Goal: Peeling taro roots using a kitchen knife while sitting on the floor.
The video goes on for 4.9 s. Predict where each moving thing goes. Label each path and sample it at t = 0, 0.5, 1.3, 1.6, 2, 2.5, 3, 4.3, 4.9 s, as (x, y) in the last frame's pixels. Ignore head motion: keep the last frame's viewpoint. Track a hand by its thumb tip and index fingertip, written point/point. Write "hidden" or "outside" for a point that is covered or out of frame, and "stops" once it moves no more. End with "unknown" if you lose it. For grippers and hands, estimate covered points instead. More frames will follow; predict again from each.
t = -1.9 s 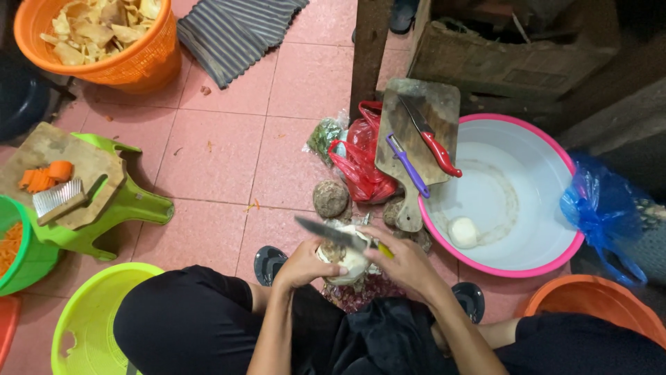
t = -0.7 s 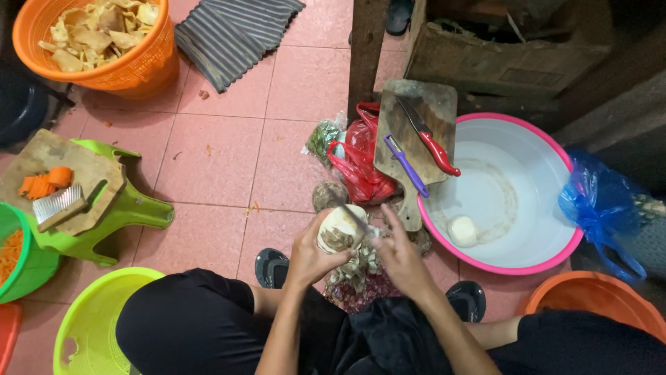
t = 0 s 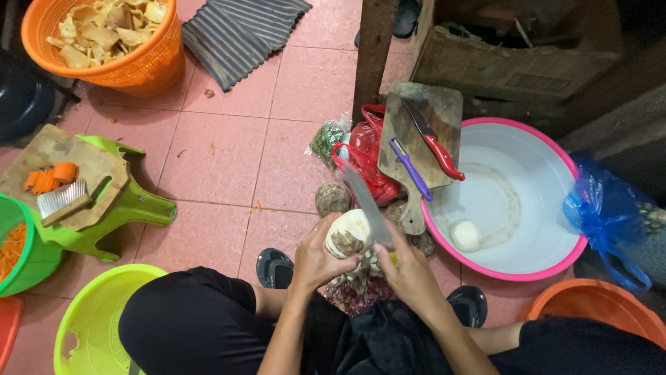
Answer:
large partly peeled taro root: (349, 234) (352, 237) (356, 236) (354, 231) (346, 227) (346, 238) (346, 236) (336, 246) (340, 246)
yellow-handled kitchen knife: (379, 227) (381, 234) (384, 232) (366, 238) (391, 214) (393, 218) (357, 251) (351, 250) (349, 231)
left hand: (357, 259)/(341, 215) (361, 258)/(344, 216) (359, 255)/(342, 219) (357, 252)/(337, 216) (357, 247)/(338, 220) (330, 248)/(340, 217) (328, 238)/(343, 227) (316, 252)/(326, 227) (337, 251)/(337, 226)
right hand: (380, 250)/(381, 216) (382, 250)/(380, 217) (385, 236)/(385, 216) (376, 257)/(377, 221) (389, 235)/(386, 213) (389, 238)/(390, 219) (366, 263)/(370, 223) (358, 268)/(363, 214) (362, 247)/(358, 224)

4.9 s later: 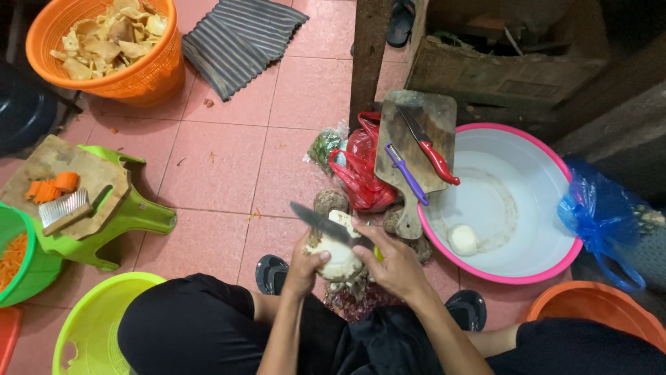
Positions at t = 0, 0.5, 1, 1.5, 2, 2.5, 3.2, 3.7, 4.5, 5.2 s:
large partly peeled taro root: (337, 250) (339, 262) (331, 263) (332, 265) (344, 254) (352, 224) (332, 231) (338, 240) (335, 232) (331, 230)
yellow-handled kitchen knife: (346, 235) (376, 210) (348, 257) (350, 262) (382, 202) (398, 228) (355, 251) (354, 246) (355, 238) (349, 238)
left hand: (334, 255)/(334, 231) (321, 269)/(335, 233) (315, 261)/(332, 234) (318, 262)/(332, 234) (339, 267)/(342, 231) (358, 263)/(332, 213) (312, 242)/(320, 212) (328, 247)/(325, 220) (330, 233)/(321, 212) (324, 238)/(315, 209)
right hand: (358, 251)/(354, 228) (385, 223)/(379, 203) (362, 270)/(349, 236) (363, 270)/(350, 240) (390, 214)/(380, 204) (384, 227)/(370, 222) (365, 262)/(356, 225) (365, 257)/(357, 231) (361, 245)/(358, 221) (355, 247)/(352, 218)

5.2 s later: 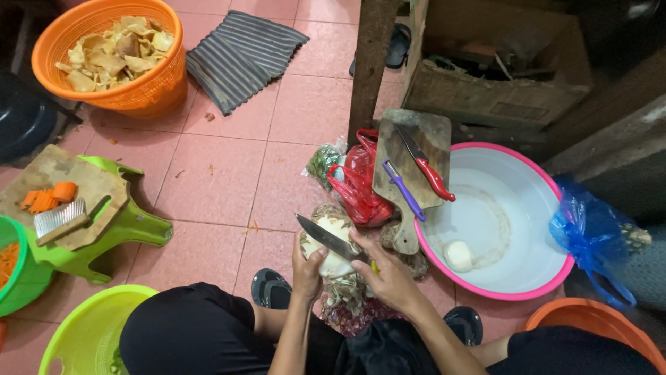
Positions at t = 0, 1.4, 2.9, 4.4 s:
large partly peeled taro root: (330, 244) (322, 248) (326, 252) (320, 255)
yellow-handled kitchen knife: (349, 252) (337, 263) stops
left hand: (323, 252)/(314, 223) (294, 256)/(314, 231) (300, 242)/(325, 232) (295, 235)/(326, 236)
right hand: (354, 261)/(351, 233) (344, 274)/(350, 231) (348, 279)/(341, 238) (351, 270)/(340, 238)

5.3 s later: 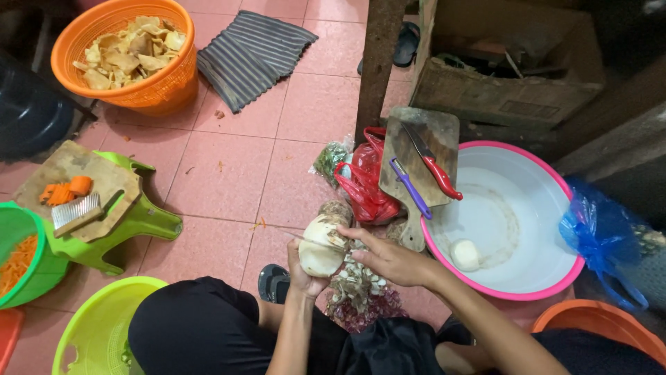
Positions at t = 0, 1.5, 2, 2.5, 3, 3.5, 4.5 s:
large partly peeled taro root: (323, 246) (317, 237) (321, 238) (331, 241) (341, 247) (337, 245) (333, 240)
yellow-handled kitchen knife: (343, 250) (333, 260) (356, 233) (358, 248) (359, 247) (356, 235) (360, 229)
left hand: (295, 230)/(327, 230) (291, 246)/(313, 220) (294, 251)/(309, 219) (312, 244)/(334, 215) (333, 248)/(326, 219) (338, 243)/(323, 219) (317, 242)/(317, 214)
right hand: (356, 253)/(341, 232) (338, 271)/(346, 229) (363, 238)/(346, 225) (364, 259)/(365, 215) (361, 258)/(360, 224) (361, 244)/(354, 222) (372, 242)/(368, 213)

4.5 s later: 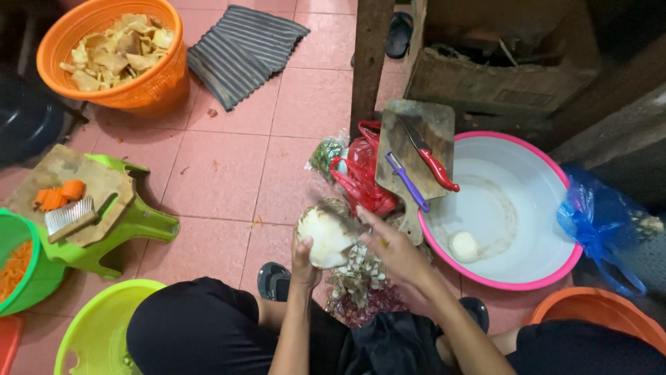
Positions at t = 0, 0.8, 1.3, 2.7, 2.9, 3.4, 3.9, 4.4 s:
large partly peeled taro root: (327, 236) (328, 237) (330, 236) (322, 253) (321, 251) (324, 250) (336, 243) (335, 243)
yellow-handled kitchen knife: (353, 225) (344, 228) (344, 216) (336, 238) (335, 248) (350, 233) (351, 248) (355, 253)
left hand: (310, 240)/(310, 212) (328, 247)/(307, 211) (336, 254)/(305, 213) (322, 252)/(337, 220) (324, 251)/(339, 220) (314, 244)/(334, 215) (309, 246)/(331, 229) (303, 239)/(325, 217)
right hand: (364, 237)/(359, 208) (345, 241)/(341, 213) (350, 234)/(344, 211) (342, 247)/(331, 222) (337, 258)/(329, 221) (359, 224)/(342, 214) (359, 261)/(354, 217) (362, 264)/(350, 228)

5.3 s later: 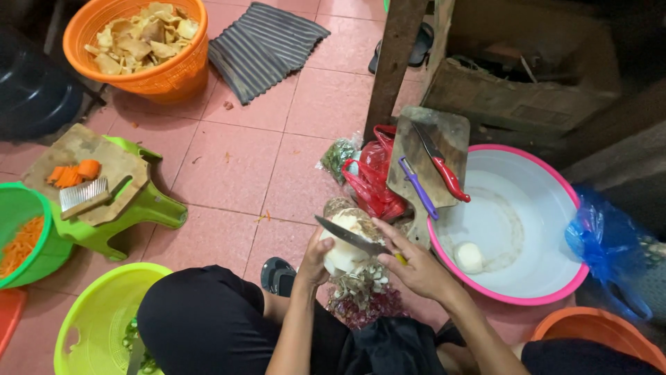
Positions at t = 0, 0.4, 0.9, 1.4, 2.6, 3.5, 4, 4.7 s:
yellow-handled kitchen knife: (370, 247) (372, 253) (374, 249) (377, 234) (374, 243) (371, 237) (368, 250) (368, 241)
left hand: (335, 240)/(341, 213) (340, 236)/(355, 224) (344, 241)/(346, 219) (352, 244)/(343, 218) (336, 236)/(337, 214) (345, 239)/(343, 218) (331, 240)/(346, 221) (335, 236)/(336, 221)
right hand: (379, 260)/(374, 223) (376, 265)/(373, 237) (382, 258)/(371, 228) (383, 239)/(371, 221) (385, 252)/(376, 215) (378, 248)/(369, 225) (382, 257)/(369, 228) (374, 234)/(364, 228)

